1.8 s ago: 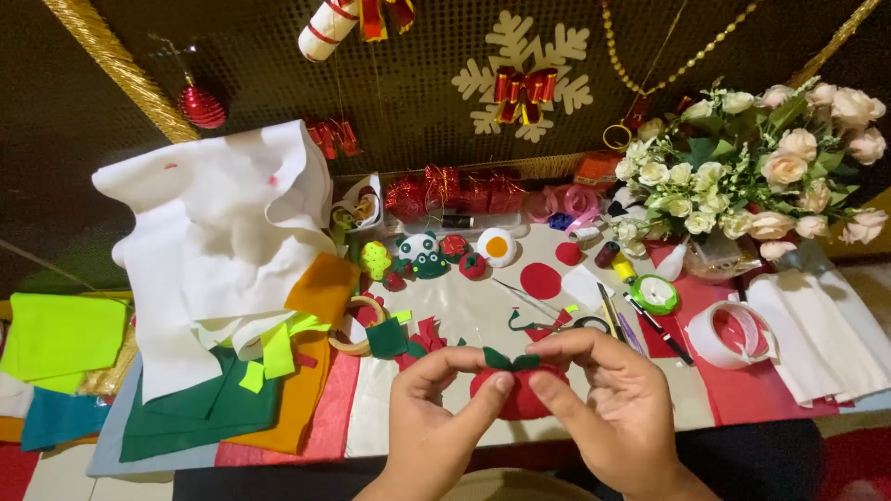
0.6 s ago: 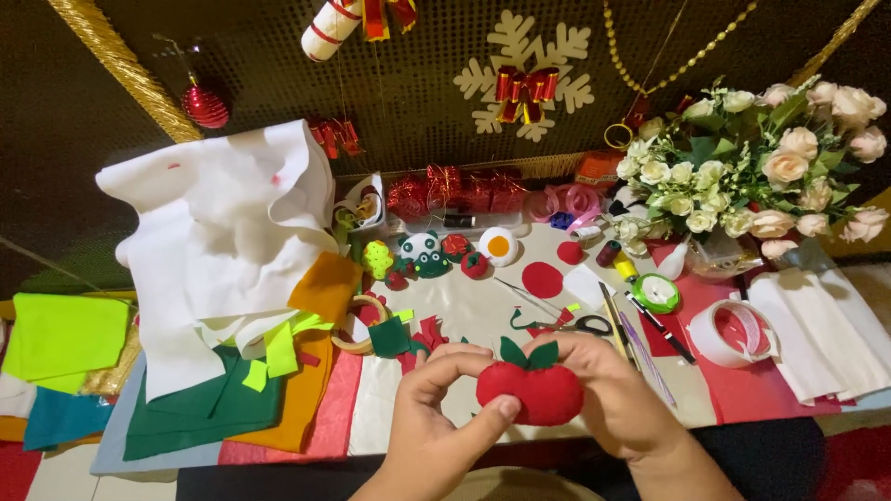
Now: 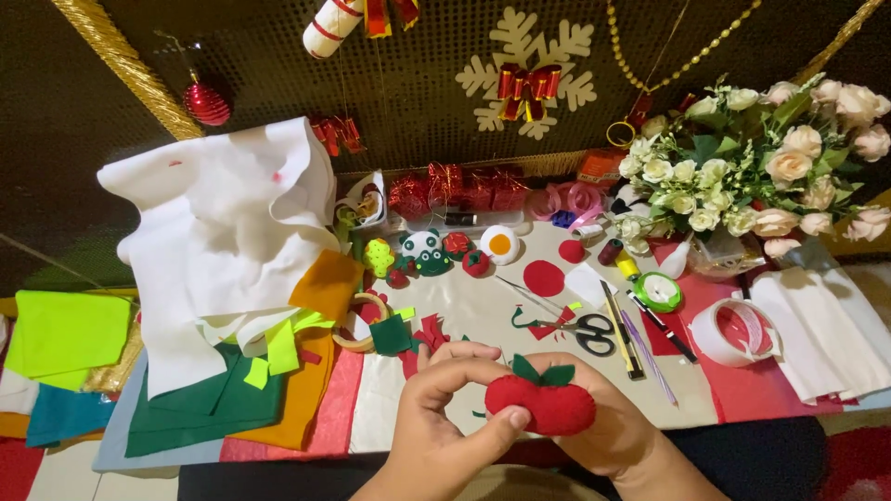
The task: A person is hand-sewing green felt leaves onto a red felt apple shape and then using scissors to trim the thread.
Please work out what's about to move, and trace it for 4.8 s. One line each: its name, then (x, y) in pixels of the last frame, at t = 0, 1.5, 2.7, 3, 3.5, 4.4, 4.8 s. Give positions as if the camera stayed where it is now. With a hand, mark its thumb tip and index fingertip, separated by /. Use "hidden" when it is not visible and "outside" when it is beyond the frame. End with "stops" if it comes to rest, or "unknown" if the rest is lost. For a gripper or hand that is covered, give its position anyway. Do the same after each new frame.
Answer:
red felt apple with green leaves: (540, 402) (539, 474) (536, 489) (534, 490) (529, 492) (505, 463) (505, 465)
left hand: (523, 408)/(518, 390) outside/(521, 487) outside outside outside (504, 448)/(487, 411) (507, 451)/(489, 412)
right hand: (548, 395)/(516, 381) (596, 475)/(617, 430) (583, 497)/(556, 483) (580, 485)/(556, 484) (568, 472)/(561, 478) (535, 439)/(528, 427) (554, 443)/(528, 437)

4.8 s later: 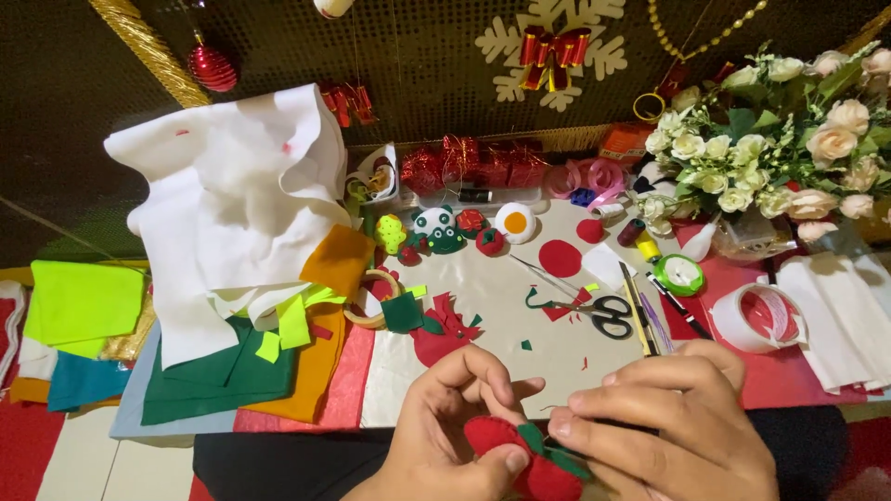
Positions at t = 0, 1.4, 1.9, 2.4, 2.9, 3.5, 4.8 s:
red felt apple with green leaves: (526, 458) (531, 454) (537, 478) (510, 480) (516, 470) (534, 459) (536, 456)
left hand: (528, 443)/(509, 401) (538, 437)/(516, 401) (507, 479)/(515, 466) (505, 496)/(517, 485) (535, 481)/(522, 451) (532, 442)/(519, 417) (540, 439)/(527, 415)
right hand: (581, 438)/(551, 429) (576, 415)/(566, 406) unknown

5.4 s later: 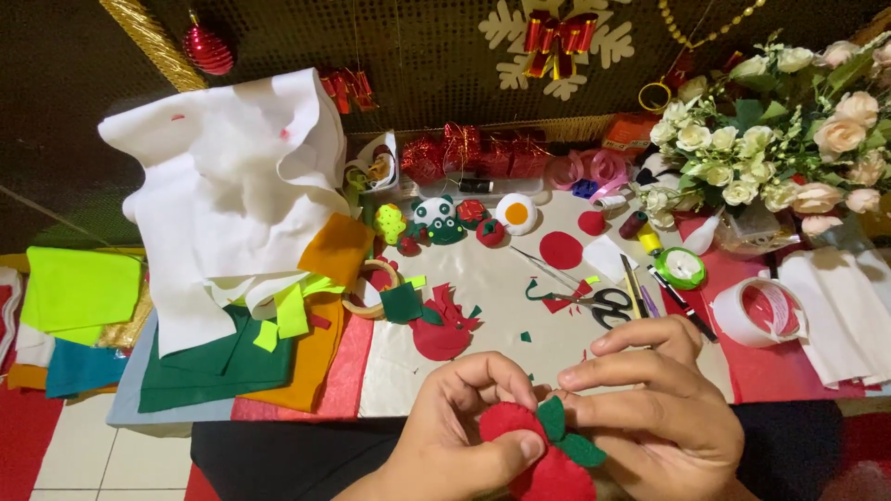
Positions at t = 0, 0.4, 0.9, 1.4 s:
red felt apple with green leaves: (537, 451) (539, 451) (536, 417) (537, 380)
left hand: (542, 433)/(531, 409) (541, 434)/(530, 407) (534, 393)/(521, 374) (537, 361)/(525, 346)
right hand: (571, 418)/(568, 411) (565, 439)/(565, 418) (561, 397)/(565, 366) (560, 370)/(560, 337)

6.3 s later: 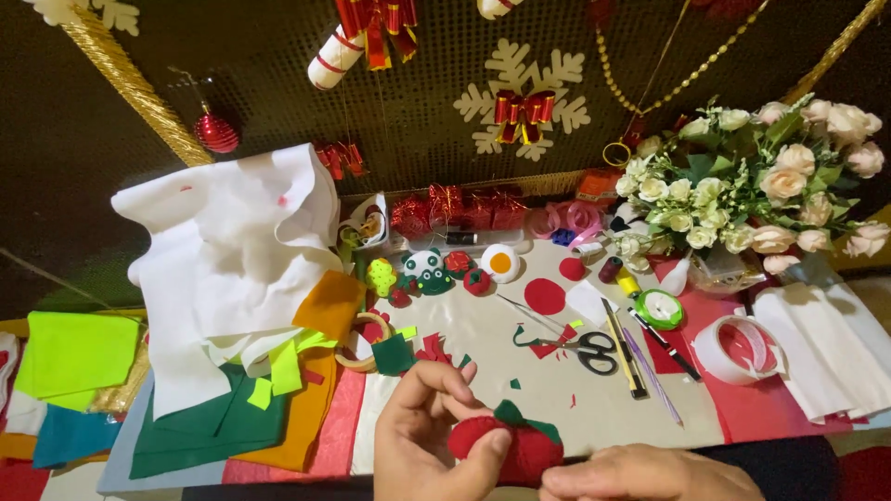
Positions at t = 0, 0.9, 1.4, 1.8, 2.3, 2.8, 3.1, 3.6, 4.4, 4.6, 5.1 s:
red felt apple with green leaves: (508, 445) (517, 447) (518, 449) (518, 451) (517, 452) (540, 461) (546, 476) stops
sewing needle with thread: hidden (536, 451) (535, 450) (533, 450) (529, 457) (546, 471) hidden hidden hidden hidden hidden
left hand: (503, 427)/(470, 404) (520, 435)/(480, 413) (520, 434)/(503, 411) (520, 438)/(504, 422) (518, 437)/(504, 423) (541, 448)/(520, 429) (484, 455)/(496, 430) outside (488, 485)/outside (486, 473)/(513, 495) (496, 461)/(460, 391)
right hand: outside/(552, 480) (550, 466)/(634, 450) (548, 464)/(631, 448) (545, 465)/(631, 450) (589, 469)/(634, 467) (633, 450)/(627, 469) (656, 475)/(629, 473) (597, 494)/(586, 496) (599, 484)/(605, 493) (585, 492)/outside (593, 489)/outside

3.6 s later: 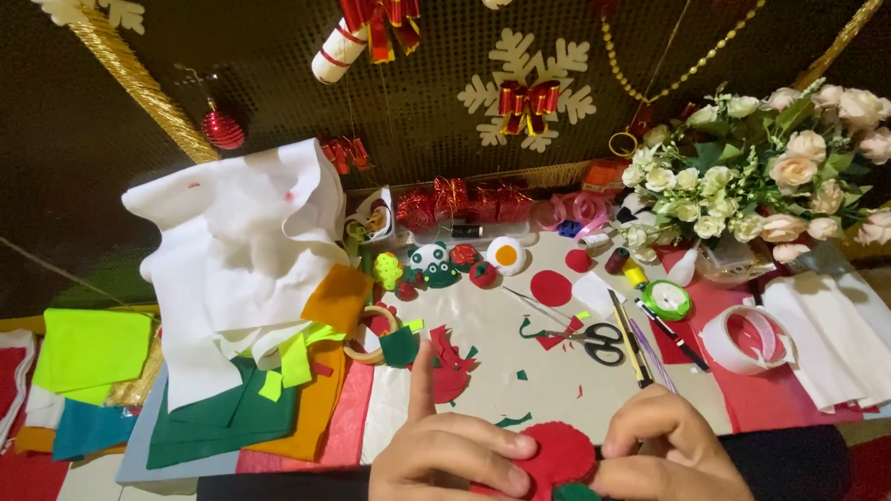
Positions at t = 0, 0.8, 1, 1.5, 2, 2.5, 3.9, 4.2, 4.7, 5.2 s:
sewing needle with thread: hidden hidden hidden hidden hidden hidden (605, 333) (627, 329) (656, 322) (668, 317)
left hand: outside (494, 473)/outside (492, 461)/(519, 483) (502, 450)/(466, 382) (497, 417)/(459, 351) (518, 490)/(517, 477) (564, 457)/(551, 431) (565, 469)/(549, 445) (562, 478)/(547, 447) (560, 469)/(549, 445)
right hand: (603, 482)/(591, 484) (605, 473)/(611, 481) (591, 480)/(604, 498) (599, 478)/(606, 491) (588, 495)/outside (629, 489)/(628, 482) (623, 326)/(620, 333) (648, 328)/(638, 330) (680, 329)/(669, 327) (694, 312)/(681, 312)

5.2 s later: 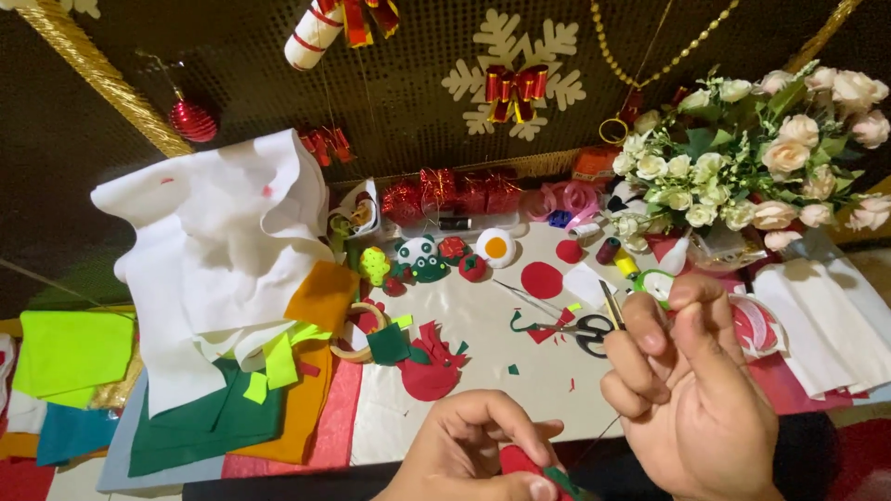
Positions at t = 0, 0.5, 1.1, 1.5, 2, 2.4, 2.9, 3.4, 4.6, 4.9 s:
red felt apple with green leaves: (537, 476) (534, 475) (561, 486) hidden hidden hidden hidden (521, 466) stops
sewing needle with thread: (663, 315) (657, 318) (598, 473) hidden hidden hidden hidden hidden hidden hidden
left hand: (551, 478)/(539, 452) (546, 477)/(537, 444) (496, 491)/outside outside (497, 500)/outside (497, 494)/outside (491, 483)/outside (549, 461)/(498, 420) (551, 463)/(488, 413) (552, 464)/(489, 413)
right hand: (690, 309)/(676, 310) (680, 315)/(665, 314) (613, 494)/(592, 460) (604, 498)/(595, 474) outside/(585, 487) outside/(586, 490) (579, 495)/(567, 460) (550, 446)/(547, 453) (555, 467)/(572, 465) (559, 472)/(583, 473)

